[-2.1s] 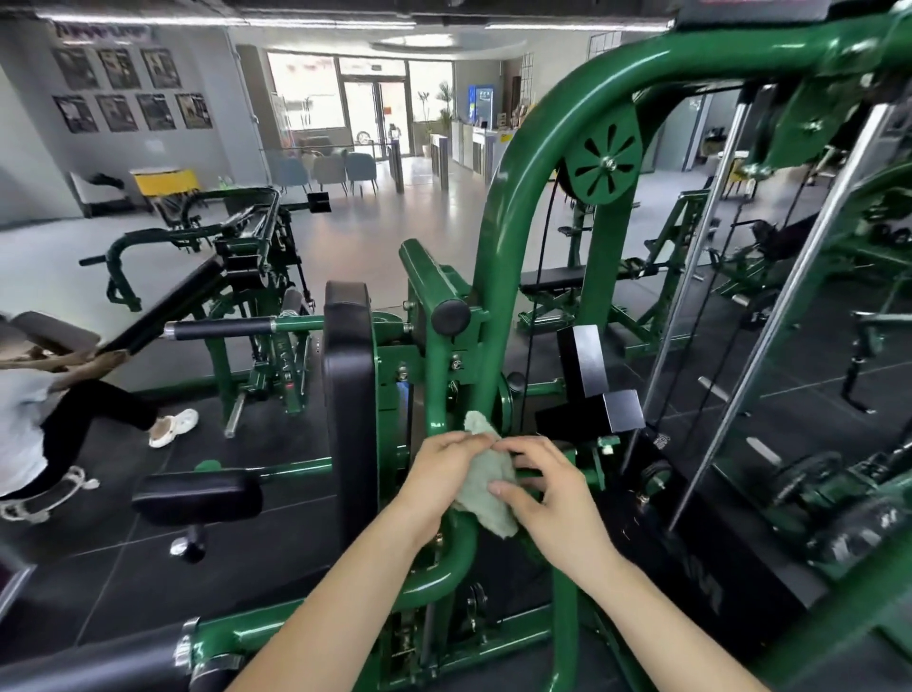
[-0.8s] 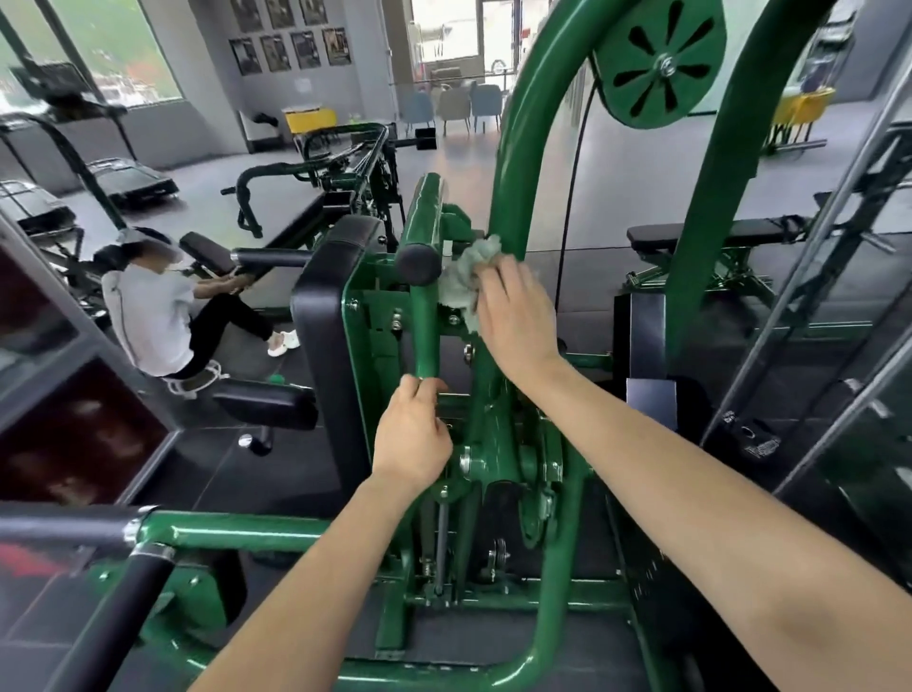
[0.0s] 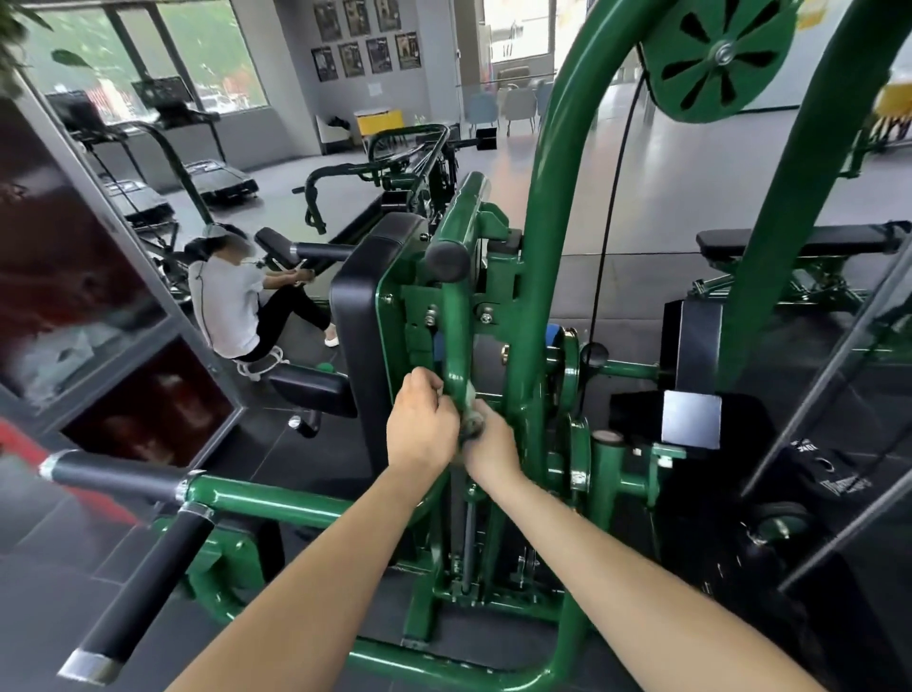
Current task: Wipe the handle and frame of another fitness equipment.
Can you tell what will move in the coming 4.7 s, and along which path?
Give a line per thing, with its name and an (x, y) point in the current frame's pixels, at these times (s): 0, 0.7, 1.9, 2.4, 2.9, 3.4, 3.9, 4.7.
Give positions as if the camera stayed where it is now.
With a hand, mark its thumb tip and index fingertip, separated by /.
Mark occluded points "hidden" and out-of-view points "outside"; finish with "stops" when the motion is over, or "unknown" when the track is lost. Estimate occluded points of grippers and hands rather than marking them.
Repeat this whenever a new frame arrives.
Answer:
pale green cleaning cloth: (469, 417) (464, 405) (517, 407) (494, 449) (468, 474) (464, 444) (454, 375) (455, 381)
left hand: (438, 400)/(441, 390) (437, 390)/(440, 393) (474, 520)/(481, 477) (461, 490)/(464, 445) (457, 464)/(459, 442) (447, 462)/(451, 447) (446, 431)/(440, 395) (422, 435)/(412, 404)
right hand: (463, 430)/(455, 411) (462, 442)/(460, 424) (531, 426)/(523, 411) (505, 489)/(494, 464) (477, 520)/(463, 497) (477, 466)/(467, 453) (463, 399)/(458, 382) (448, 402)/(456, 366)

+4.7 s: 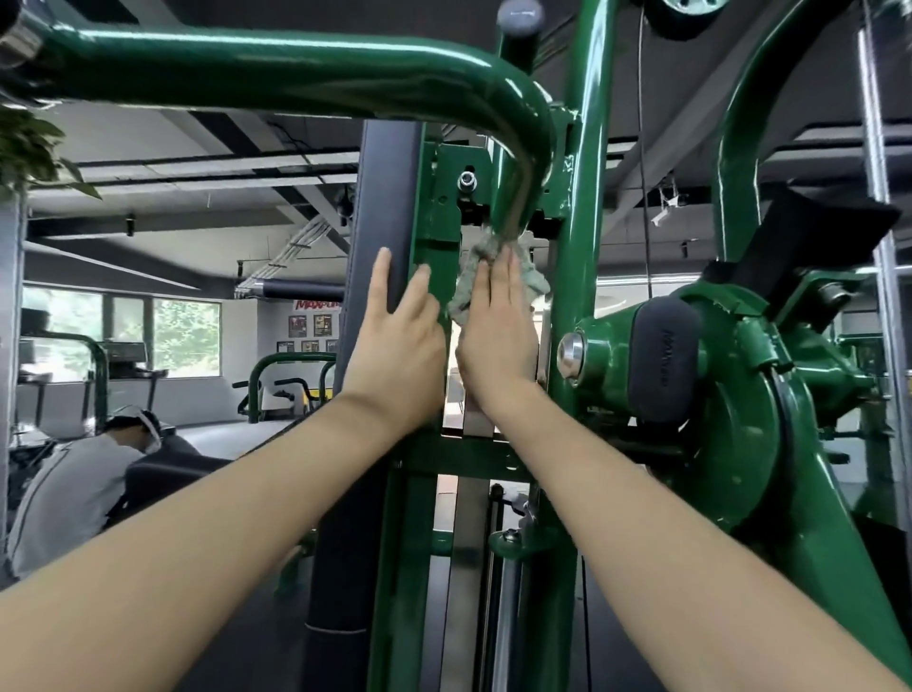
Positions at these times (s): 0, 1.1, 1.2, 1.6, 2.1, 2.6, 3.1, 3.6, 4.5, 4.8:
pale green cleaning cloth: (493, 274) (486, 290) (481, 263) (434, 371) (444, 305) (457, 278) (418, 416) (418, 511) (438, 508) (435, 603)
left hand: (441, 352)/(425, 314) (386, 437)/(420, 346) (387, 435)/(409, 343) (397, 423)/(388, 342) (394, 426)/(389, 344) (393, 429)/(389, 347) (390, 476)/(384, 407) (392, 506)/(350, 444) (383, 572)/(371, 510) (383, 580)/(379, 511)
right hand: (480, 309)/(493, 258) (475, 330)/(465, 279) (478, 309)/(466, 247) (439, 422)/(436, 355) (426, 354)/(428, 303) (445, 325)/(437, 279) (445, 458)/(435, 444) (441, 617)/(425, 554) (410, 562)/(414, 498) (397, 671)/(398, 590)

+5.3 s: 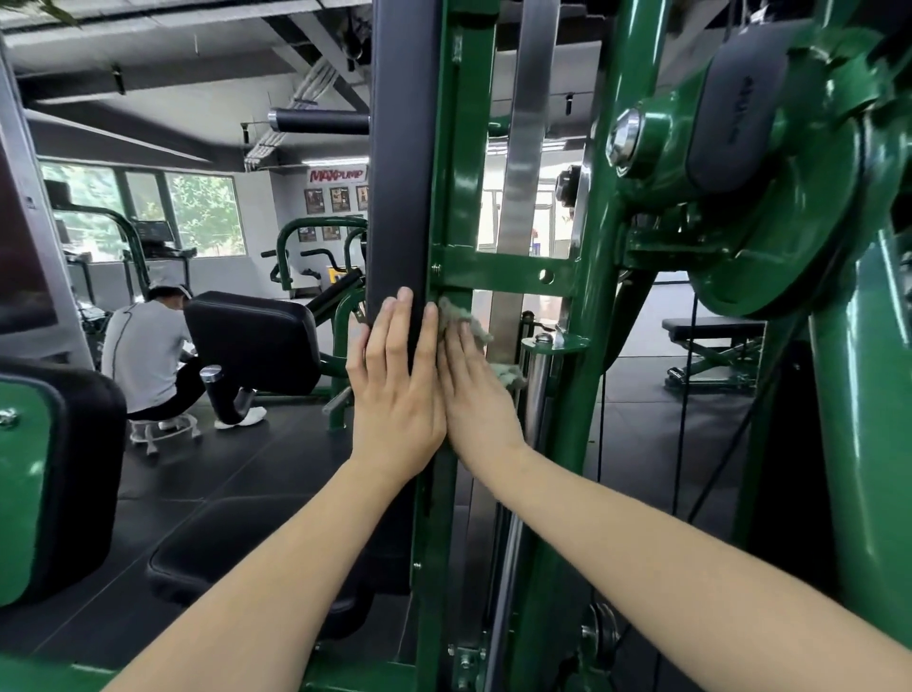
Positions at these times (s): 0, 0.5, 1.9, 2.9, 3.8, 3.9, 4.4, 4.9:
pale green cleaning cloth: (475, 340) (455, 300) (503, 122) (534, 234) (596, 328) (600, 326) (605, 385) (567, 408)
left hand: (423, 362)/(418, 305) (426, 382)/(431, 308) (501, 343)/(478, 260) (534, 327)/(499, 278) (548, 375)/(549, 332) stops
right hand: (454, 389)/(441, 335) (477, 315)/(478, 309) (531, 150)/(525, 118) (545, 266)/(536, 240) (619, 372)/(606, 340) (617, 357)/(610, 336) (609, 409)/(601, 396) (580, 438)/(575, 416)

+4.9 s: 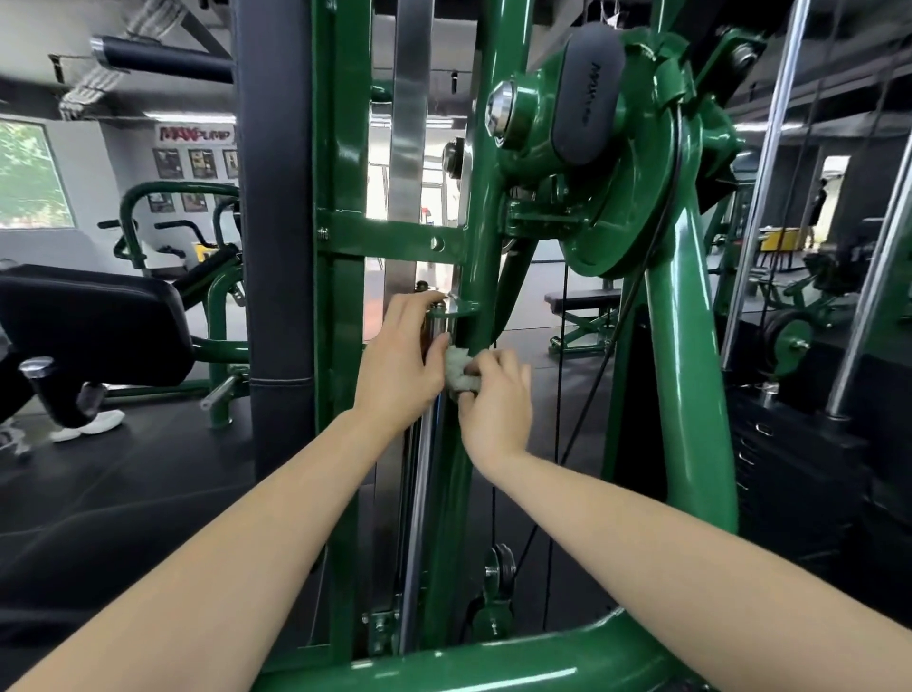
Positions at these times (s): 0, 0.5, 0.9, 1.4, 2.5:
pale green cleaning cloth: (462, 370) (469, 361) (460, 402) (468, 437) (471, 340)
left hand: (442, 335)/(440, 294) (438, 336)/(437, 294) (436, 345)/(429, 292) (441, 407)/(418, 413) (438, 391)/(422, 428)
right hand: (474, 395)/(469, 375) (481, 384)/(482, 365) (478, 409)/(477, 405) (482, 451)/(492, 436) (477, 363)/(495, 346)

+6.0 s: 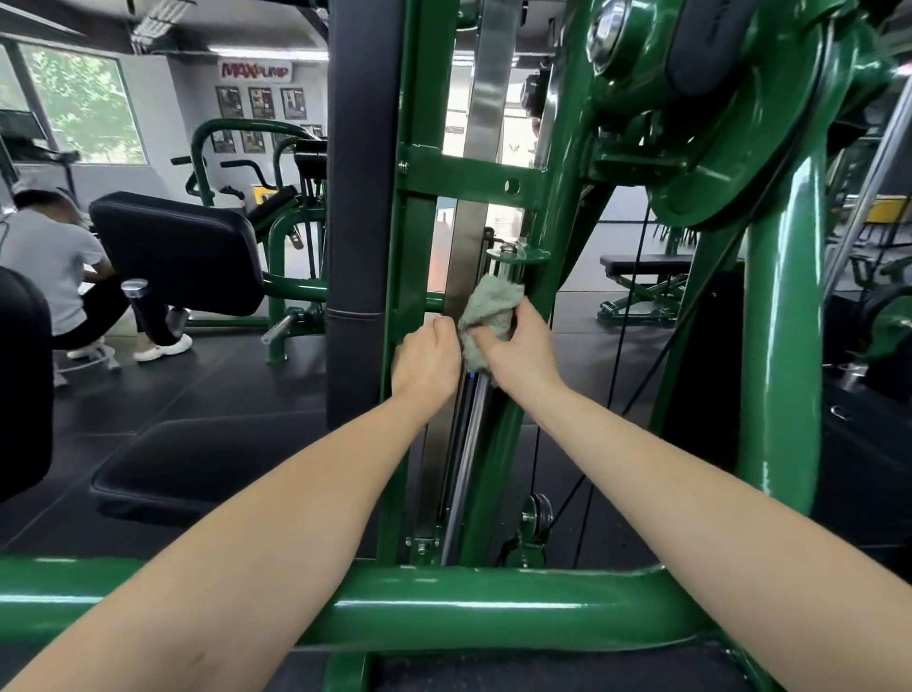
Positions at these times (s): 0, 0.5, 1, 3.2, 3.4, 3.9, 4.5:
pale green cleaning cloth: (487, 315) (469, 461) (501, 274) (404, 368) (414, 241) (419, 235) (416, 139)
left hand: (439, 321)/(445, 342) (440, 355)/(458, 374) (432, 324)/(443, 330) (362, 314)/(372, 296) (360, 305)/(370, 284) (360, 310)/(367, 254) (354, 318)/(365, 244)
right hand: (472, 329)/(486, 305) (460, 463)/(467, 461) (479, 280)/(496, 284) (393, 374)/(391, 379) (413, 286)/(392, 268) (413, 266)/(396, 257) (410, 181)/(388, 171)

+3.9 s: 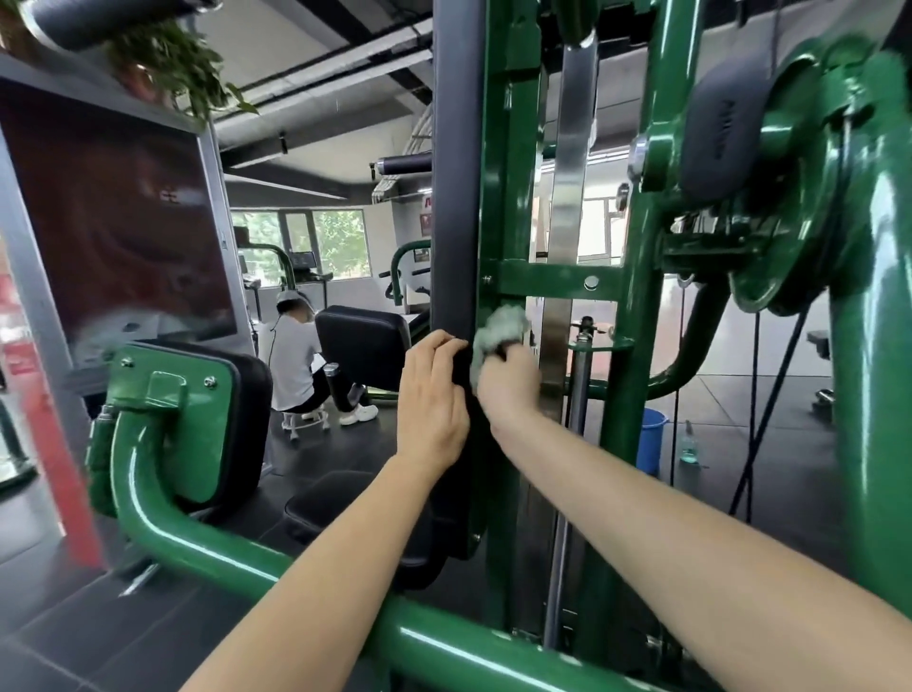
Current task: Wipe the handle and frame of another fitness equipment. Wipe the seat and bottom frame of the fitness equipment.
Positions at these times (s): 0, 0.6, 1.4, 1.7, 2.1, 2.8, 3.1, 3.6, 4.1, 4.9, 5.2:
pale green cleaning cloth: (499, 332) (494, 262) (430, 374) (224, 492) outside outside (548, 690) (549, 633) (558, 626) (562, 540) (556, 578)
left hand: (444, 392)/(456, 348) (441, 398)/(453, 341) (434, 375)/(430, 360) (193, 521)/(178, 504) outside outside (517, 688)/outside (509, 647)/(522, 642) (520, 633)/(528, 641) (527, 608)/(539, 603) (534, 609)/(546, 630)
right hand: (494, 357)/(479, 350) (489, 292)/(475, 287) (440, 400)/(419, 358) (234, 550)/(207, 511) outside outside outside/(549, 691) (533, 644)/(549, 629) (537, 648)/(543, 631) (556, 548)/(558, 542) (540, 581)/(547, 571)

